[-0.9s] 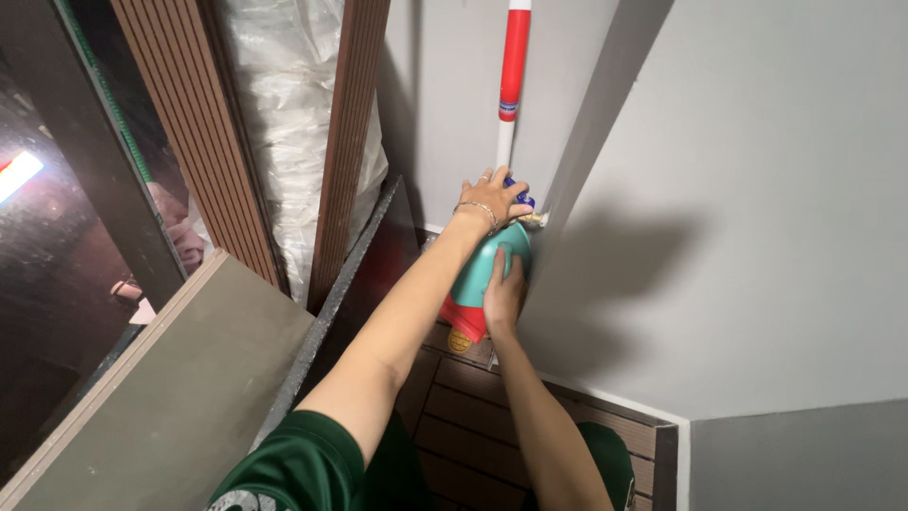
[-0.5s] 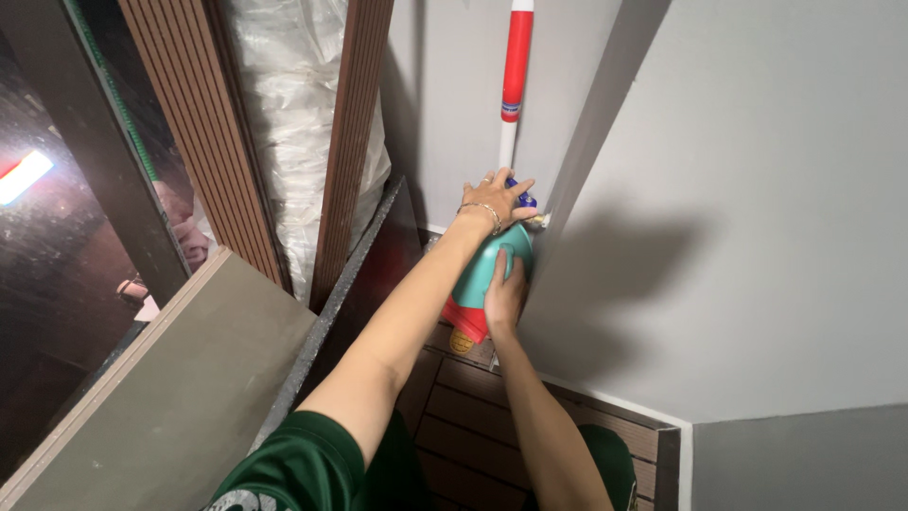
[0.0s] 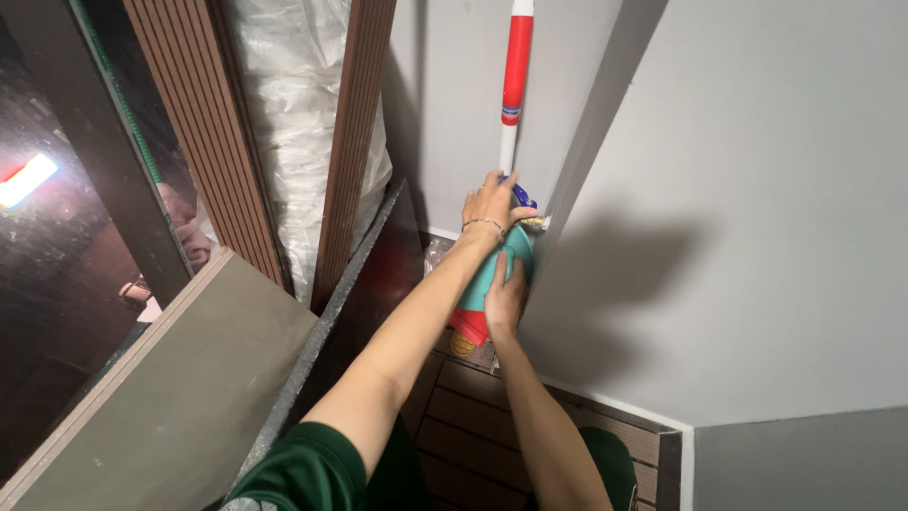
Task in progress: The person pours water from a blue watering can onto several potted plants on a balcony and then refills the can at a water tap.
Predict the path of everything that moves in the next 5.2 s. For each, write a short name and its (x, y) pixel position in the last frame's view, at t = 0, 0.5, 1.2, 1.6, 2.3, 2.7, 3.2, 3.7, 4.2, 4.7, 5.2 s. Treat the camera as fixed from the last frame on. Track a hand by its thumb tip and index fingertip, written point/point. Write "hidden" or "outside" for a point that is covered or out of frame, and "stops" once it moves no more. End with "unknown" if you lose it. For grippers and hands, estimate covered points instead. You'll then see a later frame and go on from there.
turquoise watering can: (494, 265) (490, 267) (487, 266) (475, 289) (450, 276) (423, 253) outside hidden hidden hidden hidden
left hand: (536, 215)/(514, 177) (539, 212)/(505, 178) (532, 213)/(527, 168) (487, 208)/(477, 171) (326, 173)/(304, 128) outside unknown
right hand: (504, 253)/(502, 270) (502, 255)/(503, 266) (499, 256)/(499, 264) (488, 288)/(482, 293) (502, 290)/(490, 316) (555, 233)/(553, 296) (172, 138)/(329, 335) unknown

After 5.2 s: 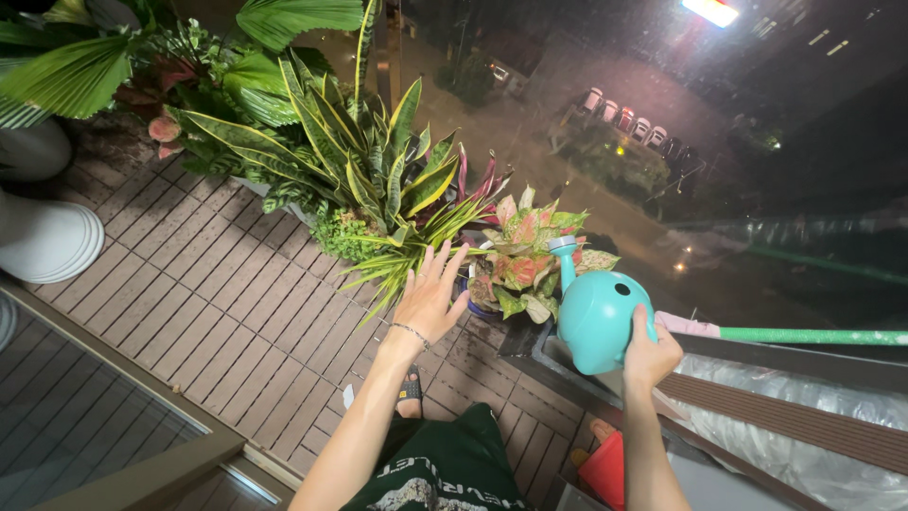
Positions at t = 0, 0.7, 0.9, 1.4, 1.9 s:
turquoise watering can: (603, 319) (599, 310) (600, 314) (601, 330) (598, 342)
right hand: (639, 307)/(641, 322) (631, 293)/(632, 313) (633, 297)/(634, 317) (633, 313)/(636, 331) (631, 327)/(633, 348)

